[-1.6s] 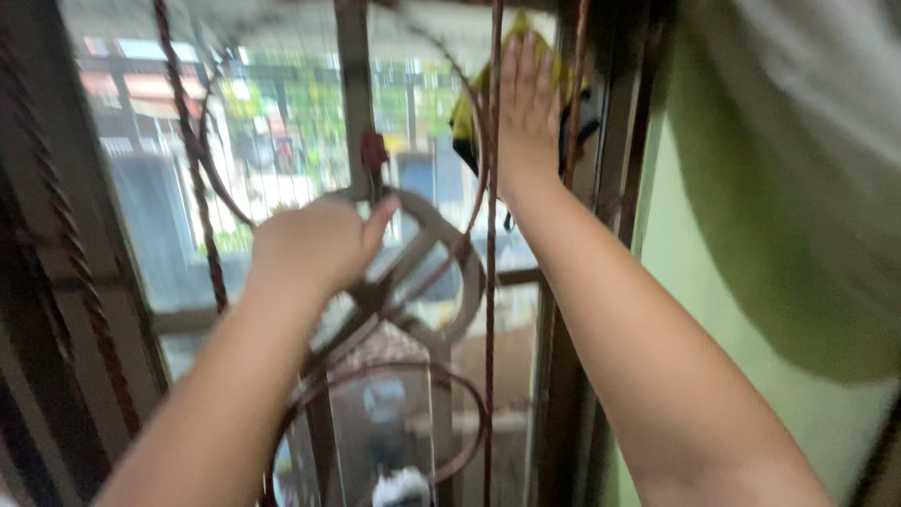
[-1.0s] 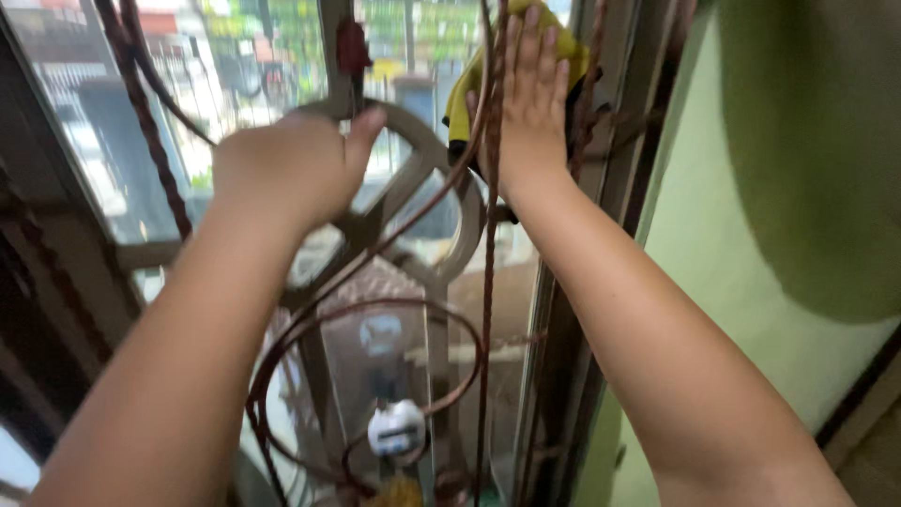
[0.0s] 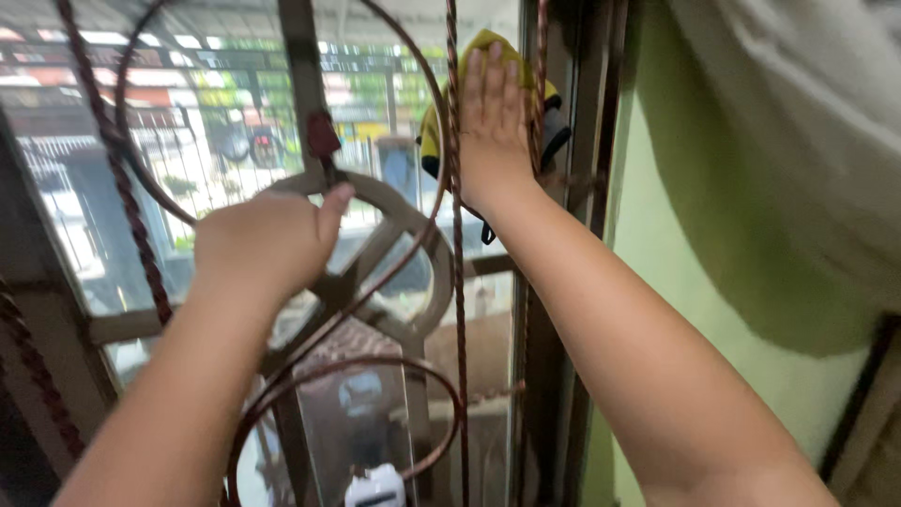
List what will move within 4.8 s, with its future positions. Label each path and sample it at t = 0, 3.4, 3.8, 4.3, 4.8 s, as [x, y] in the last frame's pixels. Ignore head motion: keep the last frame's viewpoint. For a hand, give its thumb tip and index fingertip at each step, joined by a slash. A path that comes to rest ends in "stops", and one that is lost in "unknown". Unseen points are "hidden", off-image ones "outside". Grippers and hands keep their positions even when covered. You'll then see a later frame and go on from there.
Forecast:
yellow and gray cleaning cloth: [490, 110] [497, 196] [504, 118] [509, 114] [507, 188]
left hand: [341, 190]/[300, 248] [339, 181]/[295, 202] [340, 186]/[296, 244] [345, 190]/[298, 243] [348, 184]/[317, 197]
right hand: [471, 140]/[482, 61] [480, 222]/[480, 162] [480, 132]/[489, 68] [492, 138]/[491, 86] [488, 203]/[500, 148]

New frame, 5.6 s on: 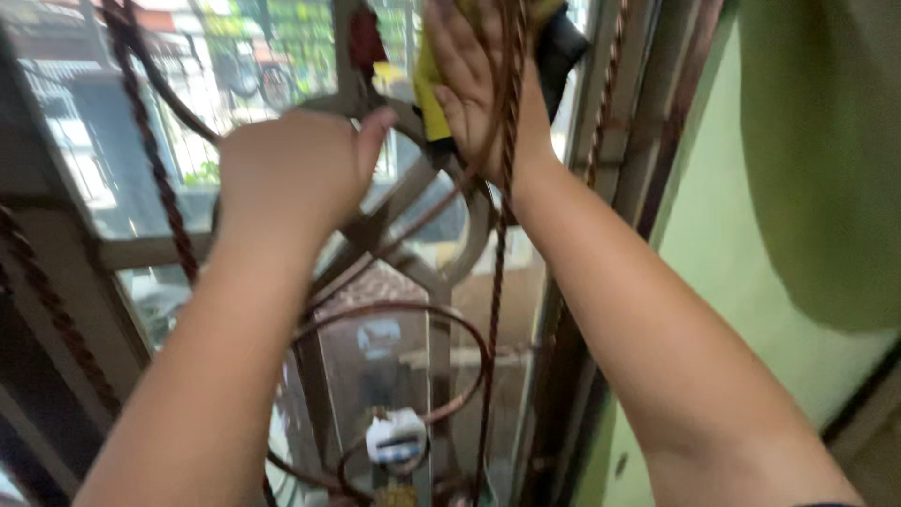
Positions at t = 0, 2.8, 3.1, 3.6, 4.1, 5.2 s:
yellow and gray cleaning cloth: [493, 70] [527, 258] [518, 299] [511, 295] [457, 235] [447, 284]
left hand: [385, 118]/[328, 178] [382, 195]/[353, 135] [383, 288]/[361, 239] [368, 286]/[348, 274] [366, 288]/[349, 279] [367, 296]/[351, 279]
right hand: [450, 85]/[446, 6] [512, 280]/[526, 240] [511, 320]/[509, 273] [515, 311]/[511, 281] [449, 259]/[460, 222] [406, 326]/[439, 275]

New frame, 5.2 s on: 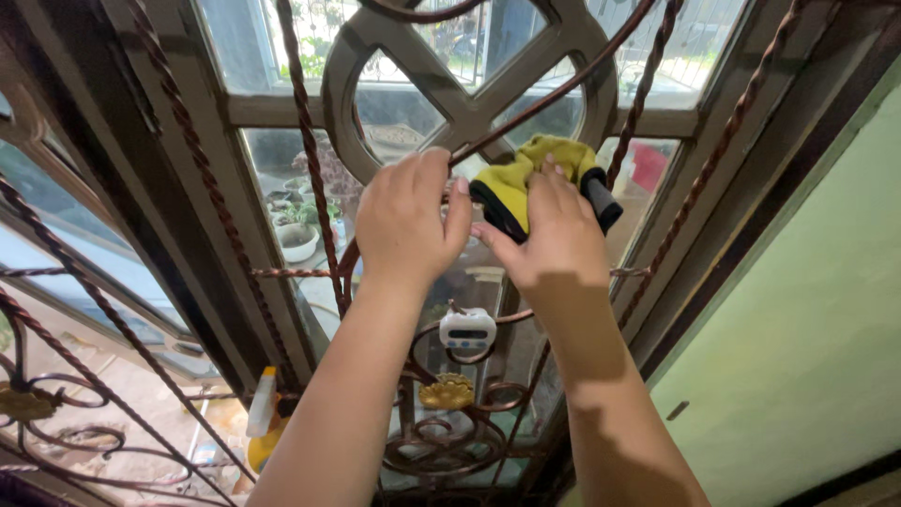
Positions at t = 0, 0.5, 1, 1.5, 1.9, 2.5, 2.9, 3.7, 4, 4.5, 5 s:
yellow and gray cleaning cloth: [542, 183] [543, 179] [584, 259] [649, 418] [623, 442] [525, 441] [545, 413] [419, 484] [439, 406] [709, 211] [431, 55]
left hand: [459, 180]/[446, 160] [479, 271]/[472, 244] [506, 350]/[499, 258] [639, 442]/[650, 345] [482, 480]/[525, 432] outside/[440, 426] outside/[489, 485] [392, 488]/[438, 468] outside/[452, 432] [324, 198]/[278, 138] [344, 190]/[325, 166]
right hand: [492, 221]/[535, 173] [510, 249]/[540, 187] [614, 308]/[642, 280] [697, 388]/[667, 356] [702, 360]/[682, 348] [541, 372]/[514, 345] [596, 268]/[583, 250] outside/[451, 489] [461, 461]/[457, 398] [621, 237]/[680, 208] [372, 114]/[405, 42]

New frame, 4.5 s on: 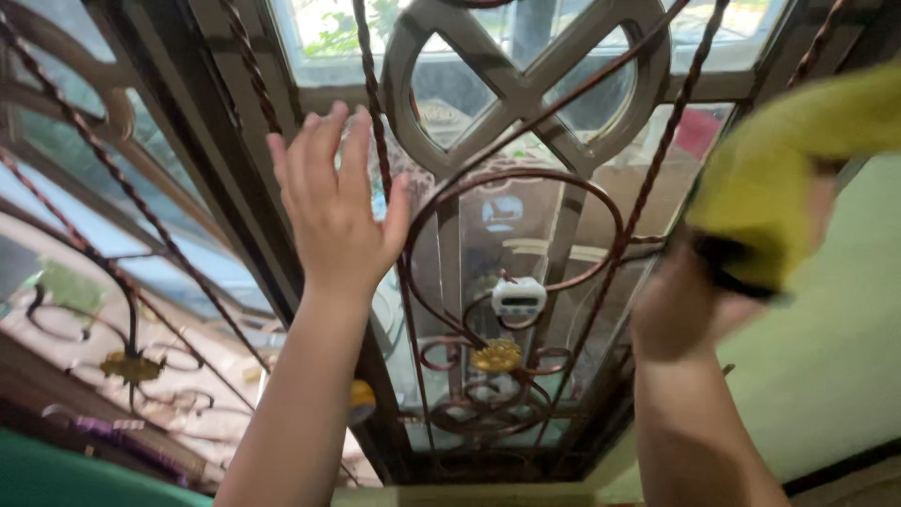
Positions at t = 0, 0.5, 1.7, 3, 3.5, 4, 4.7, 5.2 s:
yellow and gray cleaning cloth: [774, 176] [492, 39] outside outside outside outside [432, 49] outside
left hand: [399, 181]/[362, 129] [408, 172]/[389, 150] [386, 37]/outside [385, 66]/outside [384, 59]/outside [380, 65]/outside [372, 43]/[355, 5] [363, 39]/[356, 12]
right hand: [684, 204]/[745, 175] [435, 99]/[468, 29] [518, 46]/outside outside outside outside [452, 134]/[408, 81] [534, 74]/outside

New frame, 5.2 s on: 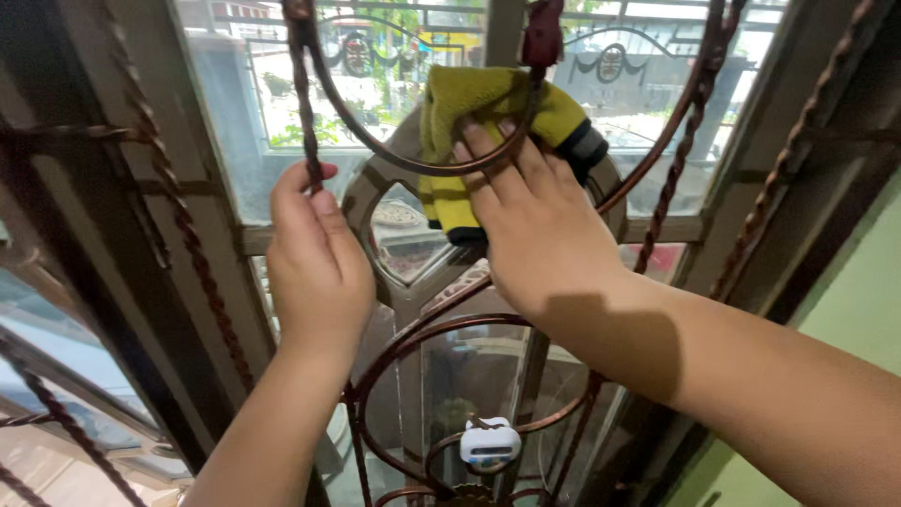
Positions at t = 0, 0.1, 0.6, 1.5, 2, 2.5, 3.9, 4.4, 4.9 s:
yellow and gray cleaning cloth: [500, 141] [490, 140] [429, 174] [392, 190] [576, 204] outside [449, 291] [542, 232] [426, 244]
left hand: [324, 198]/[318, 169] [325, 196]/[317, 166] [329, 196]/[319, 162] [330, 197]/[317, 162] [326, 194]/[312, 158] [326, 193]/[318, 165] [341, 277]/[344, 261] [343, 286]/[347, 274] [344, 288]/[347, 273]
right hand: [504, 227]/[464, 151] [492, 232]/[451, 152] [458, 245]/[407, 190] [407, 261]/[363, 200] [646, 241]/[623, 192] [675, 467]/[657, 446] [441, 350]/[427, 288] [476, 289]/[517, 236] [408, 322]/[376, 265]

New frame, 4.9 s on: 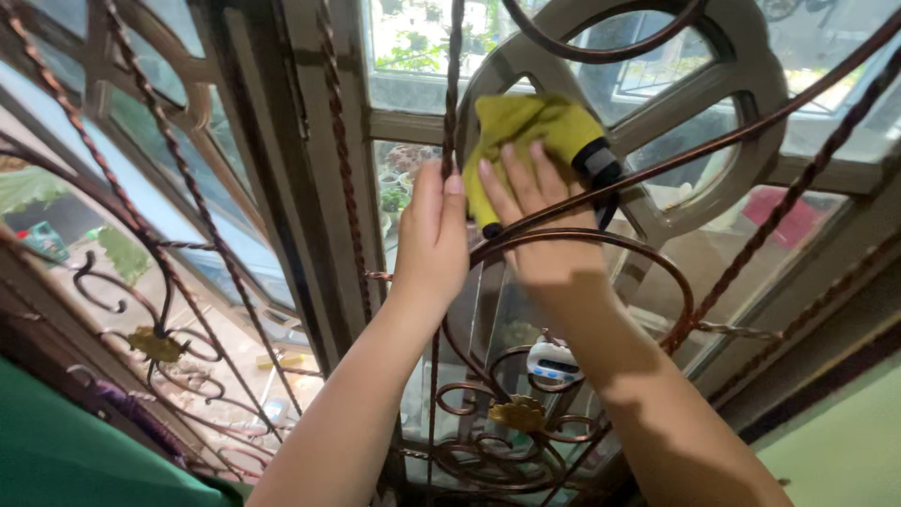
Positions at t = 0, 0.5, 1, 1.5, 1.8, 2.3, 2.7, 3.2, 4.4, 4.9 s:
yellow and gray cleaning cloth: [538, 155] [685, 190] [521, 215] [614, 201] [557, 267] [576, 230] [580, 275] [593, 238] [617, 197] [633, 244]
right hand: [503, 231]/[486, 167] [601, 235]/[659, 194] [517, 240]/[511, 194] [568, 270]/[580, 211] [550, 326]/[529, 261] [546, 300]/[551, 247] [574, 322]/[570, 264] [590, 262]/[574, 230] [597, 224]/[624, 181] [630, 268]/[652, 217]

